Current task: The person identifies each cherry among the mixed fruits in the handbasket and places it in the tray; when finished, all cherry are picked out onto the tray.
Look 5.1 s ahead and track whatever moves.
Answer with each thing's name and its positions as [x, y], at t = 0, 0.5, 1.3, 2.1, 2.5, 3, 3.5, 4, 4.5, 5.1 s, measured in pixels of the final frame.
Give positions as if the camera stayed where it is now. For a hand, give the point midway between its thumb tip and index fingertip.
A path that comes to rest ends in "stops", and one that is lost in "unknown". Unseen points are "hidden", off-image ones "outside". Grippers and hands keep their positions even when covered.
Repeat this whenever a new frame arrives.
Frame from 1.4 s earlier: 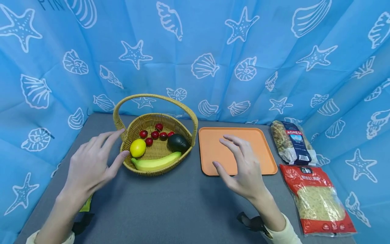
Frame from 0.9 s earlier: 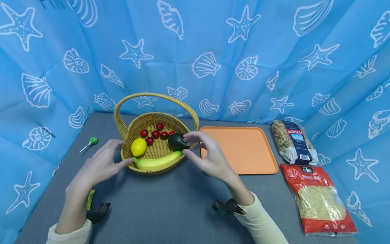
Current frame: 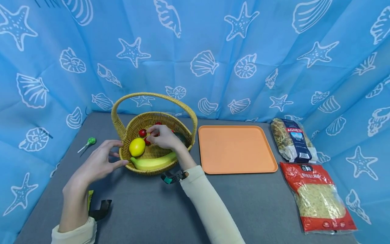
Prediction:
red cherry: [147, 142] [148, 140] [155, 141] [215, 123] [209, 130] stops
right hand: [151, 136] [150, 140] [155, 142] [215, 124] [211, 130] [211, 130] [212, 128] [211, 128] [160, 135] [146, 129]

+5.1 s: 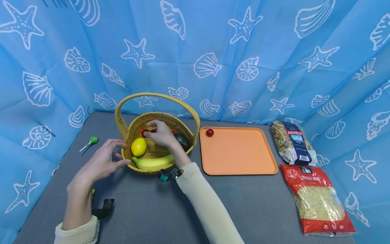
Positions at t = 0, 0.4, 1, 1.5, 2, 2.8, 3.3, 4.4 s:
red cherry: [153, 131] [147, 136] [150, 136] [165, 142] [209, 133] [223, 132] [223, 132] hidden
right hand: [149, 130] [150, 137] [151, 136] [166, 143] [210, 136] [226, 132] [225, 131] [206, 136]

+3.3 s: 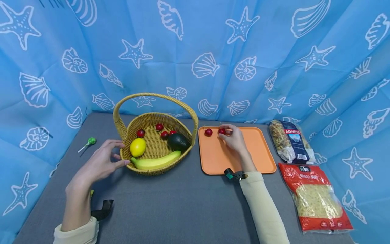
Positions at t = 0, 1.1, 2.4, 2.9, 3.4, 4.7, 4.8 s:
red cherry: [165, 136] [165, 136] hidden [147, 138] [149, 136] [233, 132] [234, 132]
right hand: [224, 130] [205, 136] [149, 130] [149, 138] [149, 137] [233, 131] [234, 132]

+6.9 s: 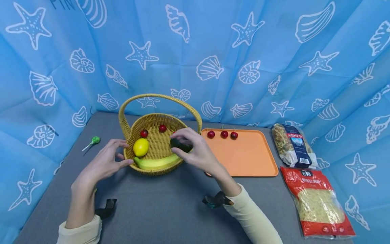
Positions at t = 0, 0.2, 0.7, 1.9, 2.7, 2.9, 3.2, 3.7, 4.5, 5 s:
red cherry: [175, 134] [175, 134] hidden [154, 141] [189, 149] [204, 148] [217, 150] [212, 150] stops
right hand: [175, 144] [163, 133] [157, 129] [154, 142] [189, 152] [208, 150] [219, 151] [215, 150] [215, 151] [215, 145]

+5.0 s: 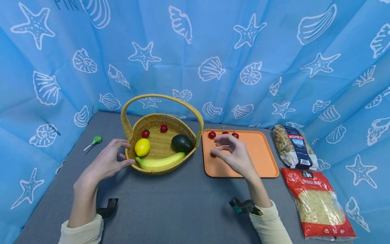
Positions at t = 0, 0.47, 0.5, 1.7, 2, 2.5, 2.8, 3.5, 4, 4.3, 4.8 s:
red cherry: [164, 128] [164, 128] [164, 128] [153, 129] [161, 140] [211, 154] [230, 151] stops
right hand: [217, 146] [177, 141] [174, 139] [154, 130] [162, 142] [211, 157] [230, 153] [229, 153] [229, 151] [216, 151] [178, 147]

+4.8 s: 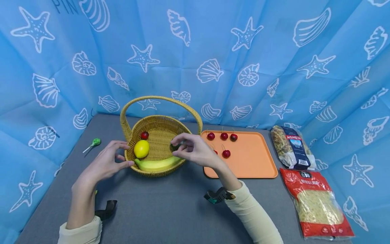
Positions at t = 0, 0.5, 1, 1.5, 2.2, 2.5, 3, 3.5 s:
red cherry: [144, 136] [144, 136] [144, 136] [146, 128] [210, 156] [233, 152] [236, 151] [236, 151]
right hand: [177, 148] [155, 136] [148, 132] [150, 129] [213, 156] [234, 153] [240, 150] [240, 150]

